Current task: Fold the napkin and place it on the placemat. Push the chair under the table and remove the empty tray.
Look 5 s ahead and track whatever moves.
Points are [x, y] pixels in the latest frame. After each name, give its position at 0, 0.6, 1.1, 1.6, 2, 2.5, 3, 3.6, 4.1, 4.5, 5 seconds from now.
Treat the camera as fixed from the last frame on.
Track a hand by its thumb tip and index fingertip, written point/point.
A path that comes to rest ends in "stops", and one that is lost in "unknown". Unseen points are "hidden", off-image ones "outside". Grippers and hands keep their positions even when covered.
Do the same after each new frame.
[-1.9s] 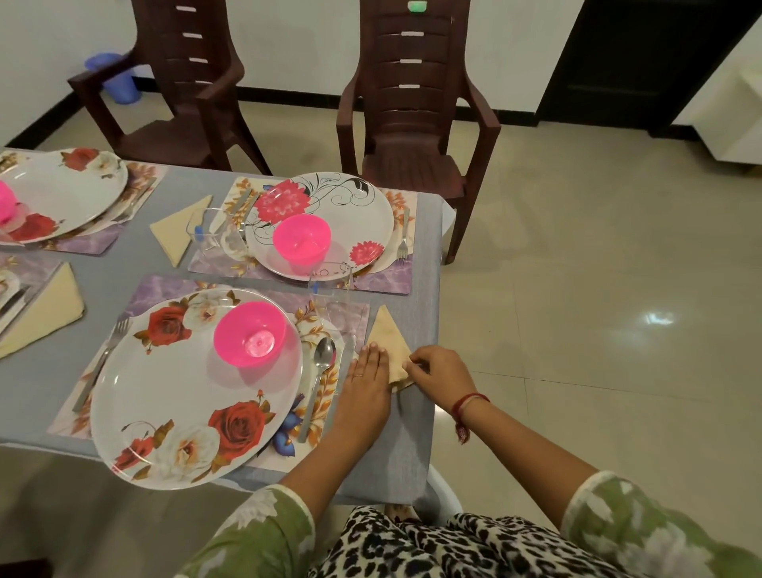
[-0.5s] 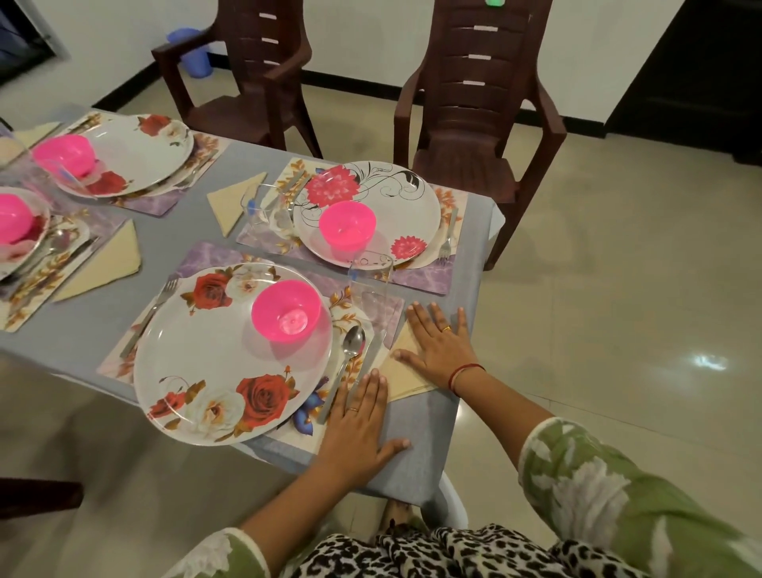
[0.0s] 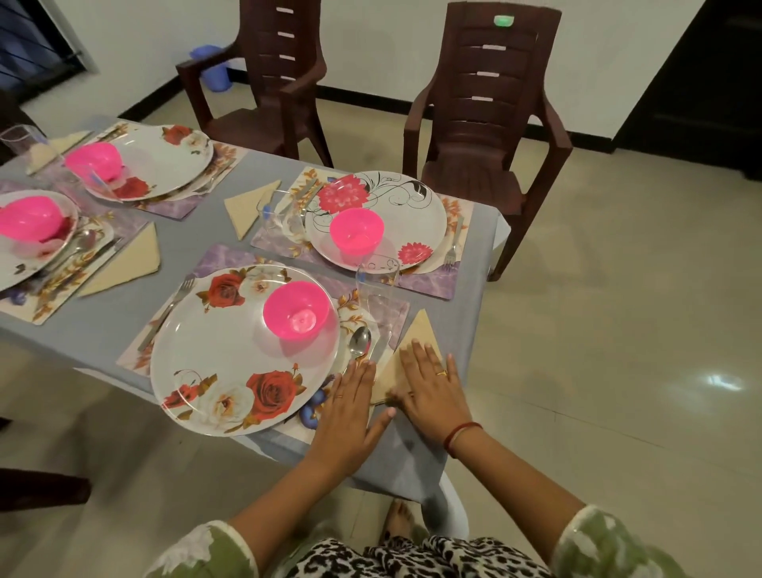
cream folded napkin: [411, 355] [412, 356] [411, 360] [415, 363] [401, 367] [422, 372] [419, 374] [422, 367] stops
left hand: [394, 406]/[371, 359] [357, 405]/[338, 350] [319, 390]/[300, 339] [320, 400]/[315, 345] [311, 392]/[304, 338] [290, 389]/[280, 344] [286, 373]/[274, 333] [323, 390]/[308, 342] [412, 472]/[367, 420] outside outside
right hand: [393, 384]/[407, 343] [401, 388]/[405, 348] [405, 392]/[406, 350] [404, 397]/[411, 352] [387, 391]/[415, 345] [399, 334]/[423, 312] [395, 335]/[419, 313] [393, 381]/[417, 343] [501, 441]/[479, 384] [527, 573]/[489, 484] outside

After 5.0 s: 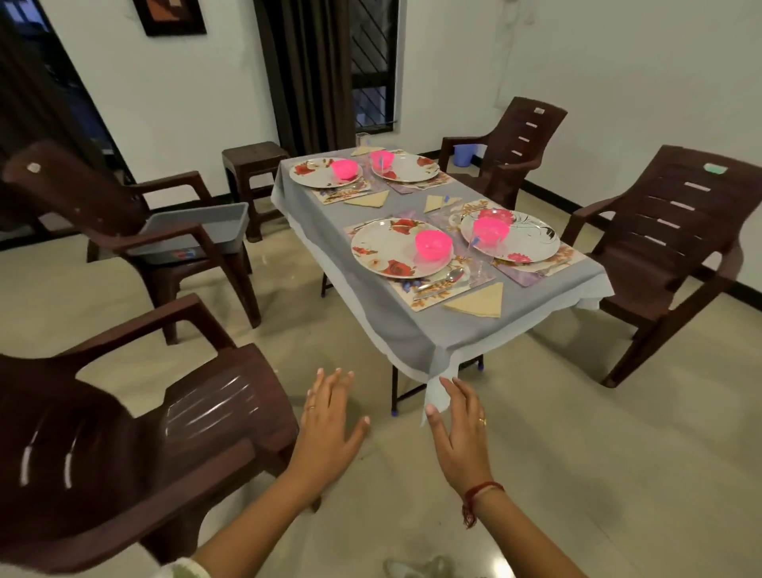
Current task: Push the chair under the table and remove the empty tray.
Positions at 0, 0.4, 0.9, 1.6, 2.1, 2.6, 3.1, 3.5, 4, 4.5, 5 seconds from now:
brown plastic armchair: [149, 435] [149, 435] [149, 435] [149, 435] [149, 435] [149, 435] outside outside [80, 299] [149, 272] [347, 358]
left hand: [365, 416]/[349, 370] [304, 456]/[277, 410] [107, 541]/[70, 501] outside outside outside outside outside [34, 318]/[102, 284] [109, 291]/[165, 263] [79, 249]/[106, 224]
right hand: [432, 405]/[440, 376] [383, 439]/[388, 400] [218, 495]/[238, 441] outside/[20, 388] outside outside outside outside [56, 317]/[105, 323] [126, 289]/[168, 301] [71, 245]/[108, 247]

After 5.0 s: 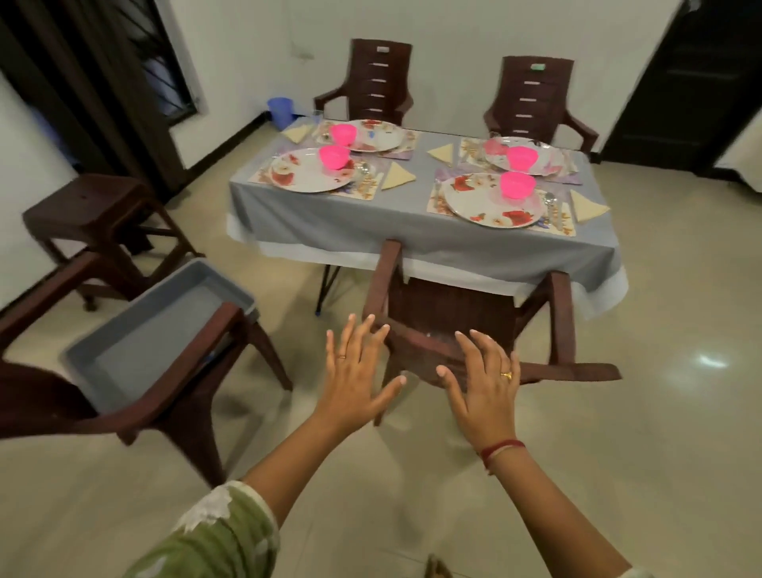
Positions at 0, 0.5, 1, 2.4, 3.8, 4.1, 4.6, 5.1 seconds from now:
brown plastic armchair: [131, 387] [131, 387] [131, 387] [167, 387] [272, 331] [272, 330] [267, 338] [267, 338]
left hand: [403, 374]/[384, 325] outside outside outside [88, 326]/[116, 274] [88, 326]/[115, 275] [29, 291]/[47, 245] outside
right hand: [443, 363]/[456, 336] outside/[28, 420] outside outside [120, 339]/[180, 297] [112, 309]/[170, 304] [54, 282]/[112, 273] outside

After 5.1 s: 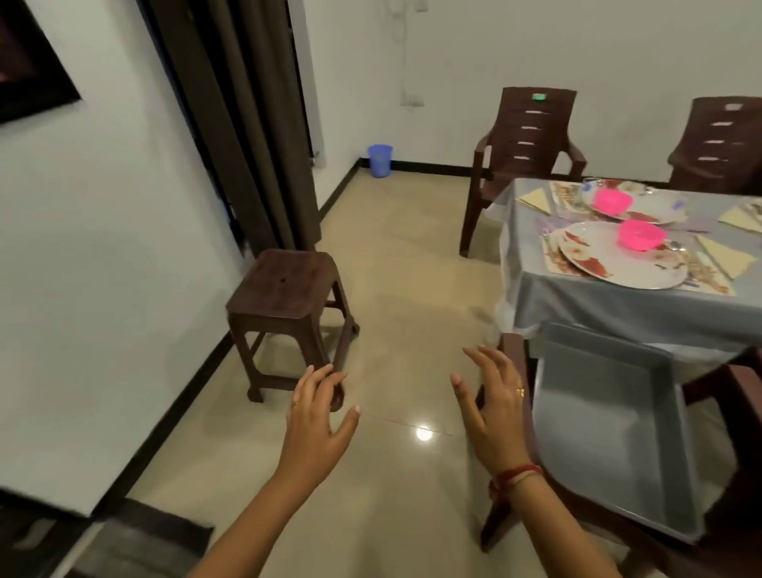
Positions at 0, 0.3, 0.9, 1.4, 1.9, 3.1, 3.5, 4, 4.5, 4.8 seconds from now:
brown plastic armchair: [524, 149] [524, 149] [524, 149] [524, 149] [524, 149] [524, 149] [522, 152] [524, 155] [523, 169] [525, 181]
left hand: [359, 406]/[347, 374] [352, 310]/[343, 288] [370, 179]/[361, 170] [383, 121]/[379, 116] [416, 89]/[413, 87] [518, 70]/[529, 68] [535, 85]/[552, 87] [542, 85]/[552, 95] [547, 87]/[559, 99] [546, 92]/[559, 102]
right hand: [456, 375]/[461, 348] [426, 291]/[437, 280] [405, 170]/[411, 166] [418, 114]/[424, 113] [451, 84]/[457, 87] [532, 60]/[544, 64] [535, 68]/[544, 74] [539, 78]/[540, 83] [525, 98]/[526, 98] [523, 106]/[523, 104]

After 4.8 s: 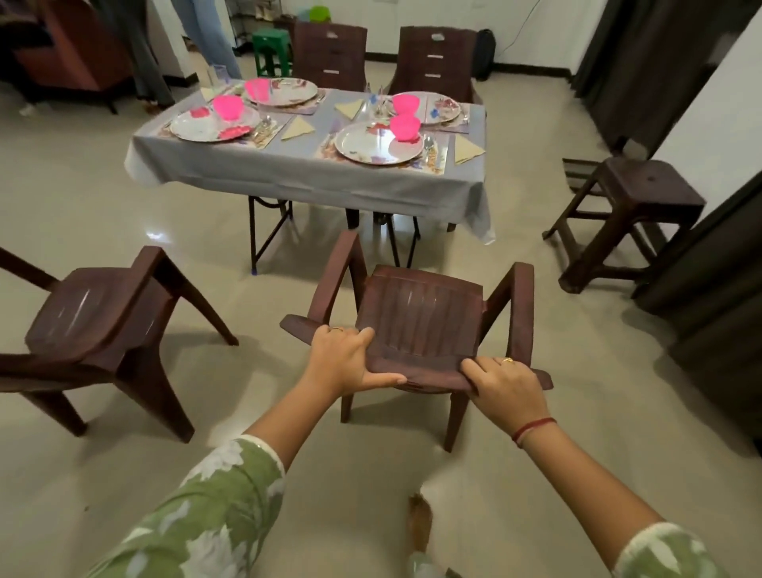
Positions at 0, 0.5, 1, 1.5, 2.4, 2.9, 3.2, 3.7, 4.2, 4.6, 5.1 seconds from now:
brown plastic armchair: [417, 334] [420, 281] [418, 283] [410, 279] stops
brown plastic armchair: [89, 334] [89, 334] [89, 334] [89, 334] [89, 334] [89, 334] [89, 334] [95, 343] [134, 315] [155, 297] [187, 278]
left hand: [405, 369]/[359, 351] [421, 260]/[386, 254] [411, 268]/[398, 236] [389, 276]/[369, 248] outside outside outside outside outside outside outside
right hand: [471, 377]/[474, 372] [463, 269]/[471, 267] [444, 267]/[462, 242] [439, 249]/[448, 227] outside outside outside outside outside outside [3, 199]/[53, 203]

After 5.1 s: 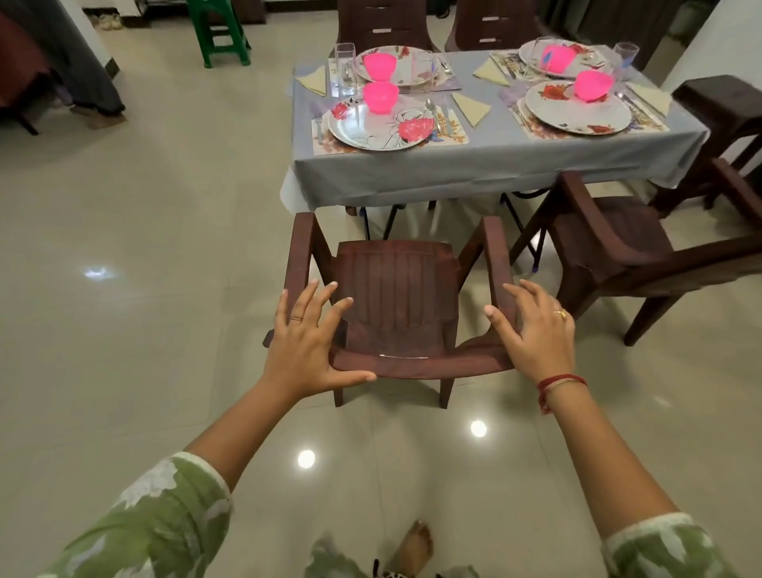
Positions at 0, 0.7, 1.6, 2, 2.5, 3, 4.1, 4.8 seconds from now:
brown plastic armchair: [395, 319] [389, 310] [421, 316] [483, 307] [494, 291] [494, 273] [519, 257] [519, 257]
left hand: [377, 370]/[347, 307] [356, 338]/[340, 279] [436, 364]/[400, 300] [565, 351]/[509, 287] [588, 317]/[530, 260] [586, 288]/[528, 241] [616, 291]/[580, 227] [672, 228]/[618, 187]
right hand: [490, 304]/[503, 288] [442, 280]/[462, 270] [546, 365]/[519, 346] [642, 350]/[612, 325] [637, 320]/[616, 279] [650, 249]/[634, 237] [678, 237]/[670, 217] outside/[726, 182]

